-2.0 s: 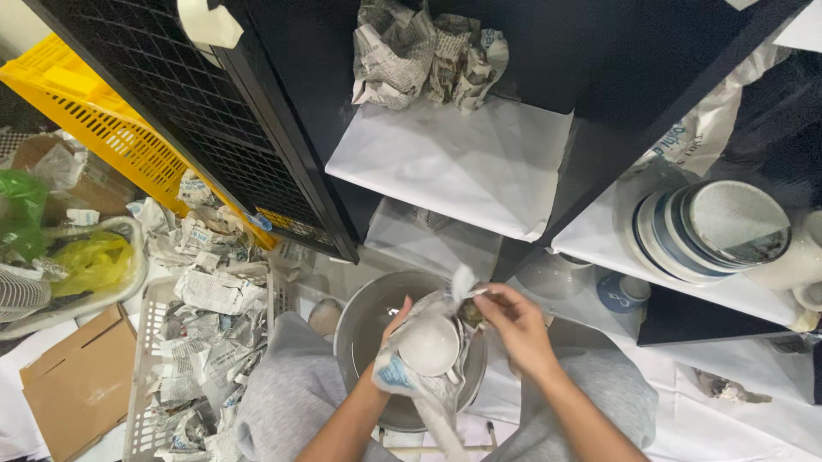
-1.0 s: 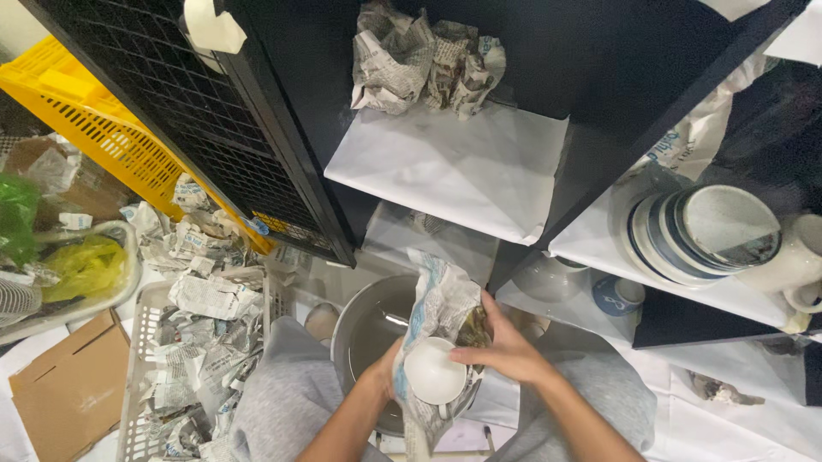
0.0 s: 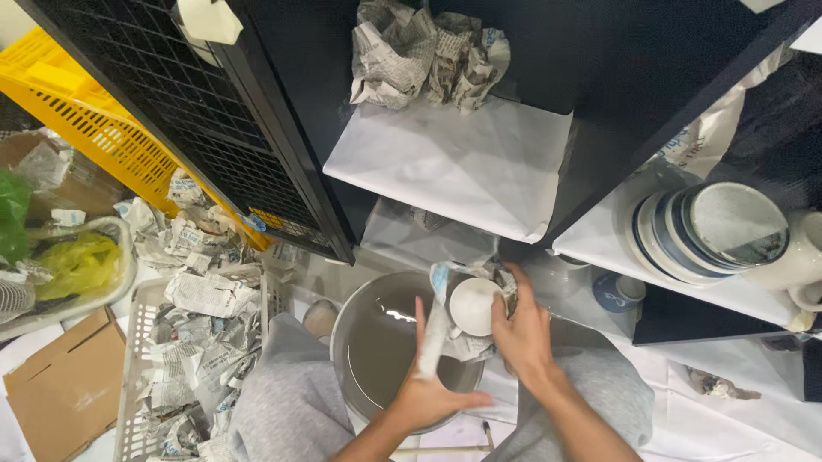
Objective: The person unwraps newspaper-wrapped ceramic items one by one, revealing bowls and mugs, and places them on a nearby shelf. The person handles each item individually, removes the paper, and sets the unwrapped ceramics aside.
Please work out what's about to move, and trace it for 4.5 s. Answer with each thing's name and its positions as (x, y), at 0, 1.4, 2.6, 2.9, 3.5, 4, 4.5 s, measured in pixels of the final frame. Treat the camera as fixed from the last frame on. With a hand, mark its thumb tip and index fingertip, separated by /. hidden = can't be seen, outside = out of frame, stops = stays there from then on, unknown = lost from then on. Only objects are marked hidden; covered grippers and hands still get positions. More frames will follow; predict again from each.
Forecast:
white floral ceramic mug: (477, 307) (451, 339) (441, 304) (471, 284) (543, 129) (546, 104) (550, 100)
newspaper sheet with blue print: (456, 321) (423, 311) (413, 273) (401, 279) (397, 276) (403, 281) (403, 284)
left hand: (488, 397)/(422, 299) (445, 341)/(450, 340) (396, 295)/(432, 291) (423, 313)/(417, 294) (420, 311)/(414, 290) (423, 320)/(418, 296) (422, 320)/(420, 297)
right hand: (497, 295)/(511, 260) (461, 322)/(480, 276) (473, 343)/(460, 343) (510, 333)/(492, 328) (528, 157)/(508, 157) (530, 144)/(540, 134) (520, 151)/(532, 128)

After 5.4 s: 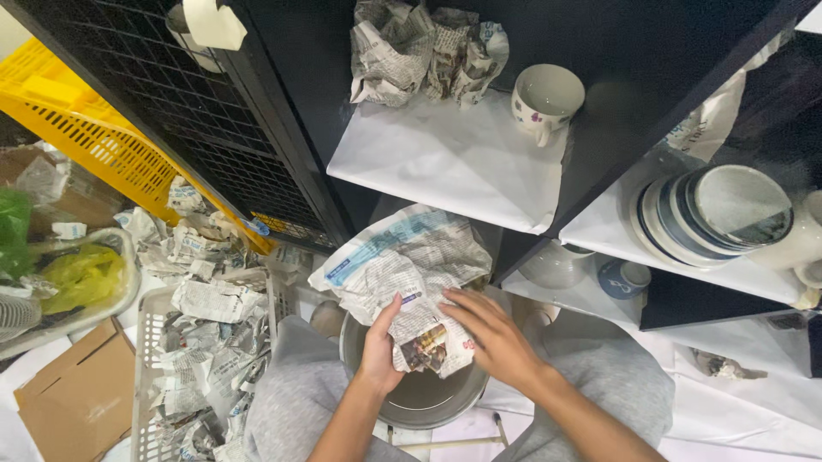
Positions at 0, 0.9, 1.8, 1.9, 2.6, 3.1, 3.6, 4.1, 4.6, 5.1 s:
newspaper sheet with blue print: (408, 280) (445, 282) (425, 276) (428, 265) (460, 310) (459, 317) (453, 313) (445, 301) (448, 298) (453, 341)
left hand: (395, 303)/(416, 296) (405, 310)/(355, 259) (378, 316)/(364, 282) (385, 328)/(365, 281) (378, 310)/(389, 298) (394, 318)/(399, 295) (402, 327)/(399, 306) (387, 319)/(342, 265) (380, 329)/(378, 309) (429, 360)/(427, 323)
right hand: (467, 341)/(442, 303) (503, 290)/(534, 255) (490, 322)/(489, 279) (492, 315)/(492, 277) (524, 281)/(519, 279) (522, 290)/(519, 280) (513, 309)/(506, 289) (524, 302)/(540, 272) (515, 314)/(514, 293) (494, 352)/(483, 329)

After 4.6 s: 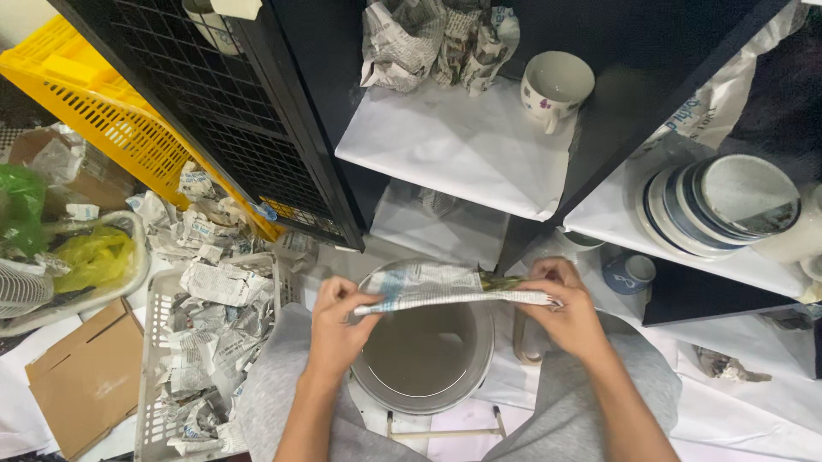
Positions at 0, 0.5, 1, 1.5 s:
newspaper sheet with blue print: (450, 286) (453, 330) (440, 323) (448, 294)
left hand: (381, 315)/(380, 295) (429, 346)/(428, 310) (425, 322)/(430, 310) (420, 317)/(404, 269)
right hand: (516, 304)/(516, 283) (494, 341)/(484, 319) (467, 337)/(491, 258) (475, 312)/(491, 273)

